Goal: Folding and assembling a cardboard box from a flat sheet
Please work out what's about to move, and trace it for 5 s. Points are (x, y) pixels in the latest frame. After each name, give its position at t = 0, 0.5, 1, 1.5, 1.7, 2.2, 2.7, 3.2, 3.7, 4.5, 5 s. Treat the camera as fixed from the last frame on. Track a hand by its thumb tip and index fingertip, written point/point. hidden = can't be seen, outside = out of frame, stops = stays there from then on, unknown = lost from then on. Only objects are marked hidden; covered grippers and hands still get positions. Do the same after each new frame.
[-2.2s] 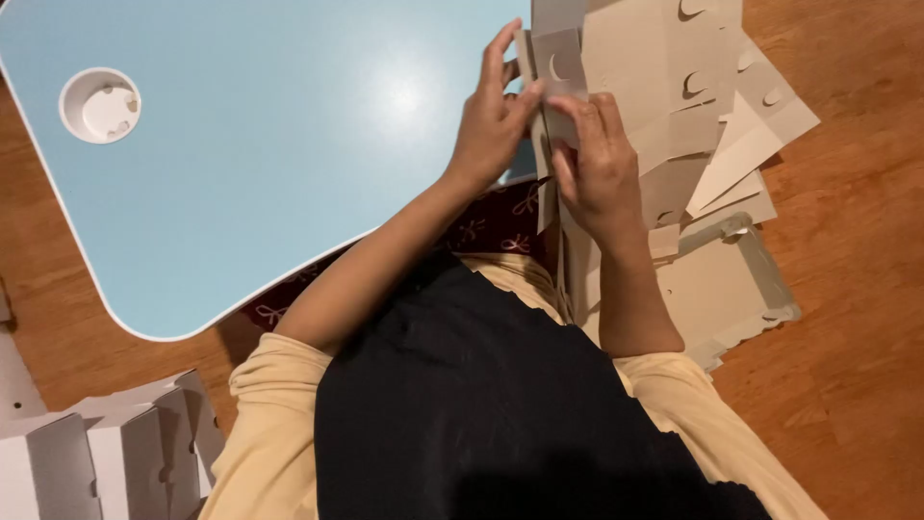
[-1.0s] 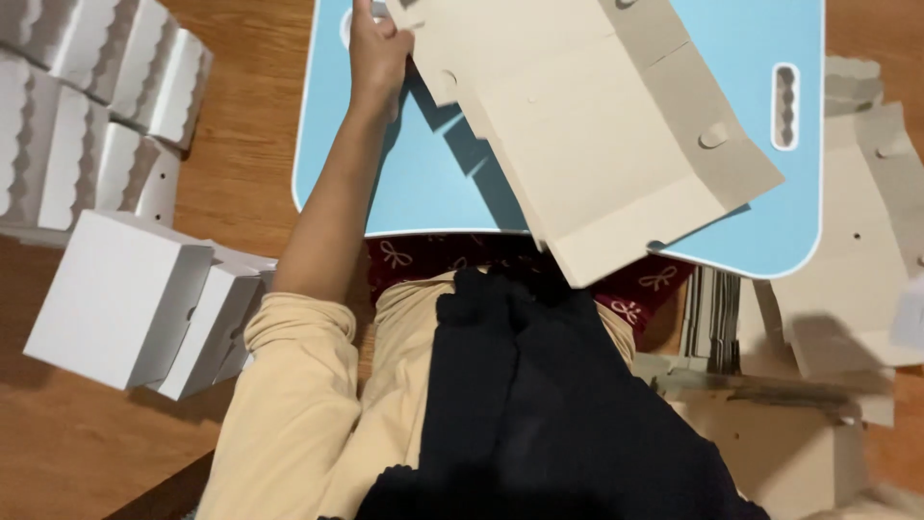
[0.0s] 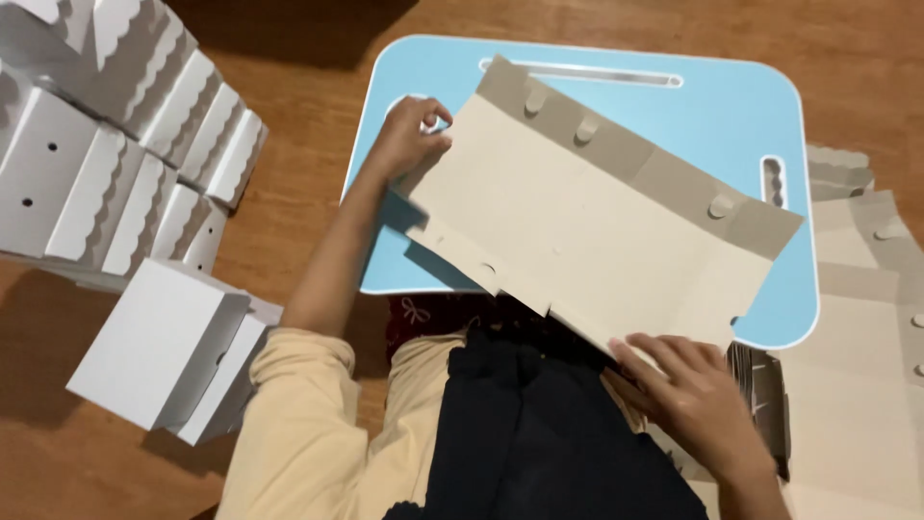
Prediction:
beige and white cardboard box blank: (592, 224) (620, 194) (664, 186) (579, 174) (575, 170) (577, 165) (578, 166) (575, 170) (580, 190) (575, 170) (571, 163)
left hand: (446, 140)/(447, 125) (499, 263)/(495, 238) (506, 293)/(555, 254) (487, 295)/(494, 277) (489, 276)/(488, 265) (546, 305)/(567, 268) (529, 325)/(544, 261) (490, 286)/(508, 263) (474, 276)/(493, 249) (582, 238)/(600, 189) (576, 249)/(573, 217)
right hand: (634, 376)/(628, 345) (798, 245)/(792, 212) (601, 356)/(595, 296) (641, 327)/(621, 298) (643, 301)/(634, 281) (614, 265)/(612, 248) (559, 342)/(588, 264) (618, 315)/(623, 272) (680, 309)/(680, 284) (694, 167)/(716, 146) (558, 207)/(553, 164)

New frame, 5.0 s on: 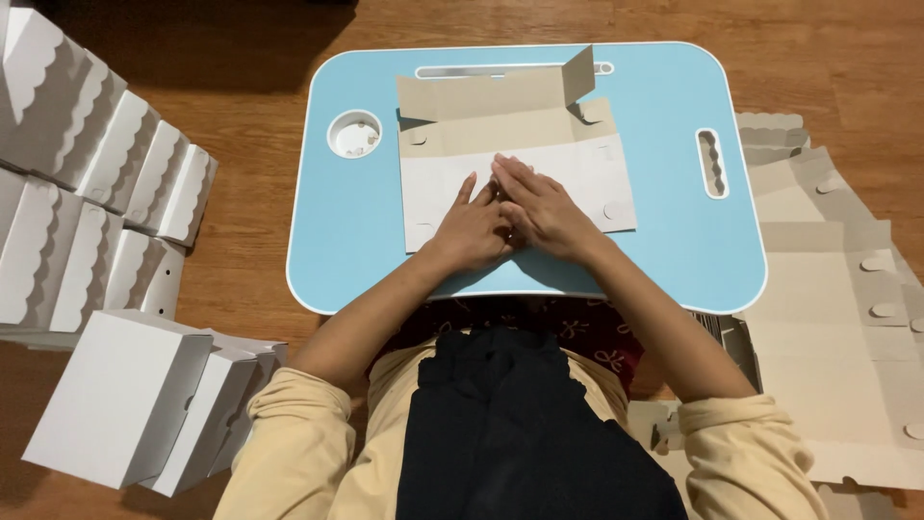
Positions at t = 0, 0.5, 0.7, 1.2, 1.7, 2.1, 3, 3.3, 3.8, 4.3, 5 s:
beige and white cardboard box blank: (513, 159) (507, 157) (531, 181) (522, 186) (527, 187) (525, 204) (523, 196) (514, 195) (514, 177) stops
left hand: (530, 242)/(525, 211) (538, 239)/(557, 206) (550, 263)/(571, 227) (551, 269)/(572, 232) (552, 273)/(575, 236) (553, 271)/(572, 233) (412, 134)/(408, 125) (537, 191)/(542, 149) (531, 166)/(531, 126) (489, 140)/(483, 105) (495, 141)/(501, 107)
right hand: (505, 203)/(494, 162) (529, 134)/(532, 104) (527, 116)/(539, 86) (579, 117)/(562, 91) (572, 119)/(578, 100) (602, 150)/(589, 147) (566, 164)/(558, 150) (544, 177)/(545, 147) (530, 142)/(541, 113) (541, 128)/(564, 101) (509, 140)/(526, 111)

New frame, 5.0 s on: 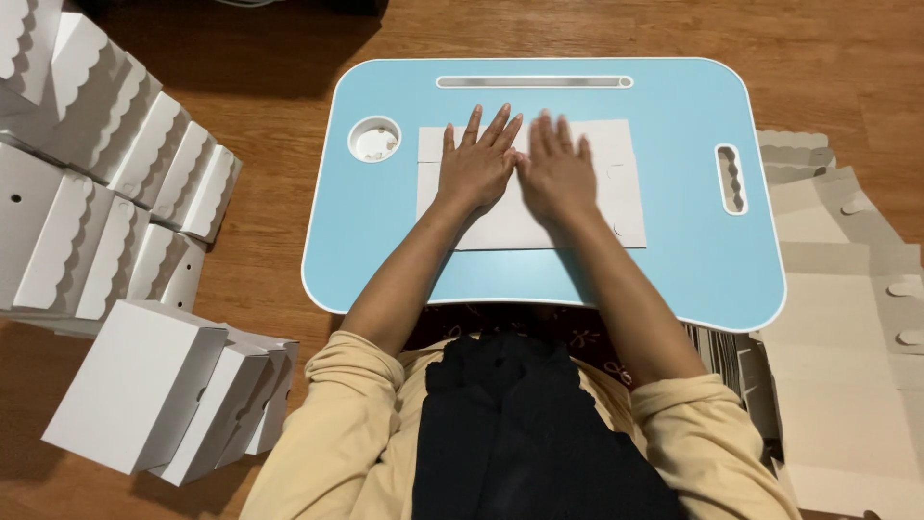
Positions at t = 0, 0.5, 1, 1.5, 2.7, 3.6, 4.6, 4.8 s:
beige and white cardboard box blank: (528, 185) (525, 186) (525, 187) (525, 187) (584, 151) (541, 166) (536, 162) (534, 164)
left hand: (511, 151)/(519, 118) (549, 164)/(555, 129) (469, 148)/(471, 114) (471, 146)/(472, 112) (469, 192)/(449, 145) (438, 264)/(445, 257) (493, 275)/(502, 261) (507, 286)/(512, 275)
right hand: (525, 150)/(543, 122) (573, 132)/(596, 108) (563, 137)/(582, 107) (566, 139)/(587, 107) (674, 193)/(736, 144) (656, 280)/(647, 279) (596, 287)/(621, 251) (559, 294)/(559, 268)

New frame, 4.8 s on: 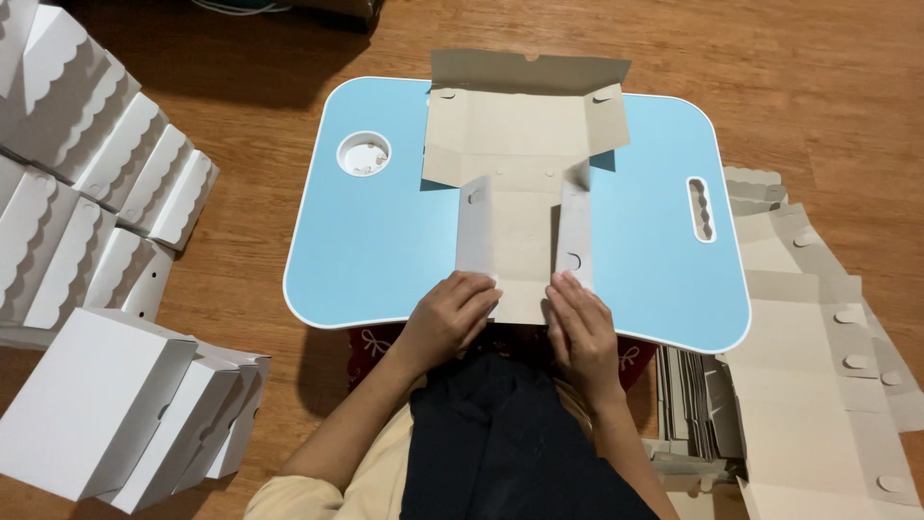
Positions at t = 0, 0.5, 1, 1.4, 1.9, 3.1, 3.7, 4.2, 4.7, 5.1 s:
left hand: (496, 305)/(500, 294) (520, 330)/(524, 291) (522, 354)/(541, 295) (528, 357)/(557, 297) (524, 352)/(553, 304) (536, 339)/(553, 318) (419, 249)/(404, 204) (500, 272)/(505, 234) (488, 279)/(492, 250) (532, 302)/(535, 259)
right hand: (546, 314)/(546, 289) (530, 313)/(530, 286) (543, 310)/(548, 298) (559, 308)/(558, 299) (567, 274)/(597, 237) (549, 260)/(558, 233) (545, 260)/(558, 233) (543, 262)/(554, 234) (554, 272)/(548, 247) (563, 275)/(545, 251)

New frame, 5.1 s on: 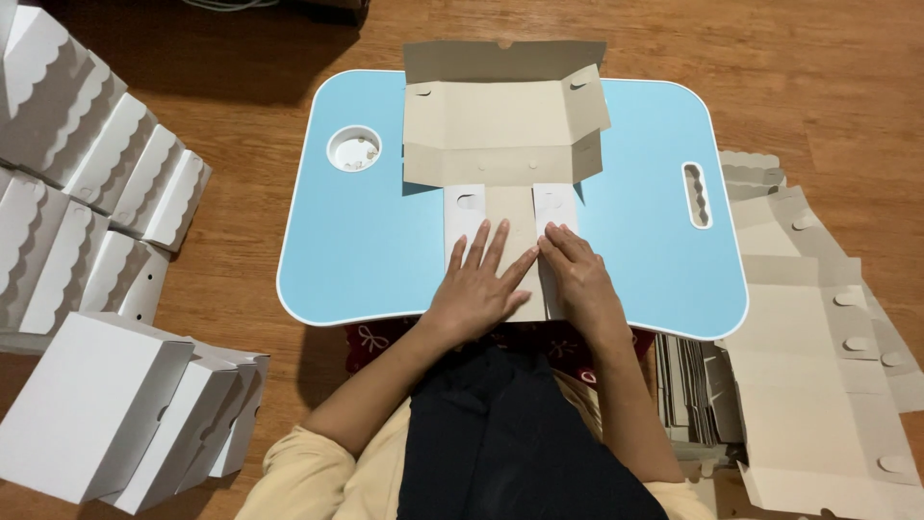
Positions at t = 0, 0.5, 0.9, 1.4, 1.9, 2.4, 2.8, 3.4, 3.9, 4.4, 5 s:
left hand: (528, 294)/(530, 250) (546, 312)/(553, 263) unknown
right hand: (558, 265)/(540, 242) (562, 259)/(565, 242) (571, 249)/(563, 234) (574, 260)/(565, 217) (555, 235)/(625, 152) (533, 201)/(555, 169) (534, 198)/(553, 168) (531, 192)/(549, 162) (528, 153)/(541, 157) (545, 158)/(548, 158) (545, 160)/(607, 96)

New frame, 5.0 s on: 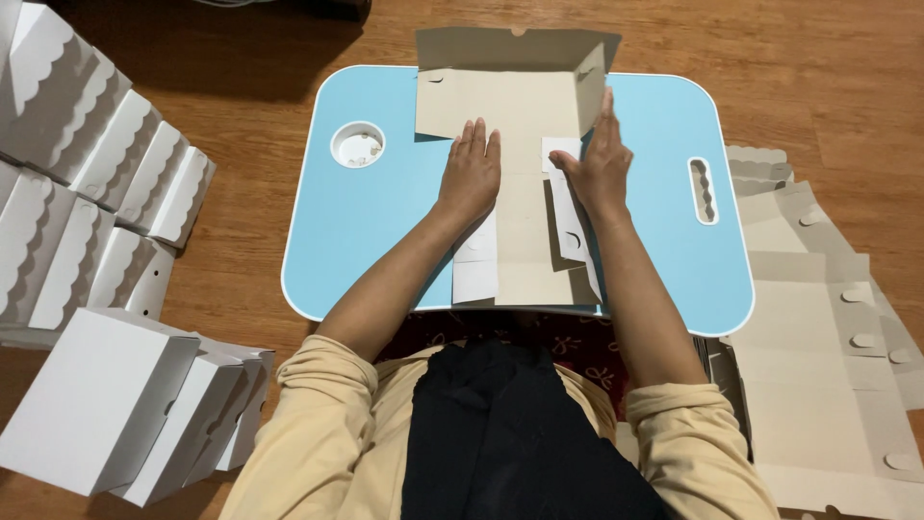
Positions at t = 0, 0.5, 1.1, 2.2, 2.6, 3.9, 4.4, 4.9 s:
beige and white cardboard box blank: (520, 166) (514, 169) (514, 186) (526, 221) stops
left hand: (483, 163)/(495, 131) (443, 129)/(445, 89) (460, 118)/(465, 98) (484, 160)/(490, 144) (492, 157)/(495, 126) (492, 109)/(480, 81) (480, 138)/(480, 107) (491, 125)/(483, 88)
right hand: (549, 155)/(612, 90) (554, 152)/(550, 135) (551, 155)/(551, 155) (568, 134)/(640, 78) (527, 133)/(556, 110) (531, 131)/(558, 107) stops

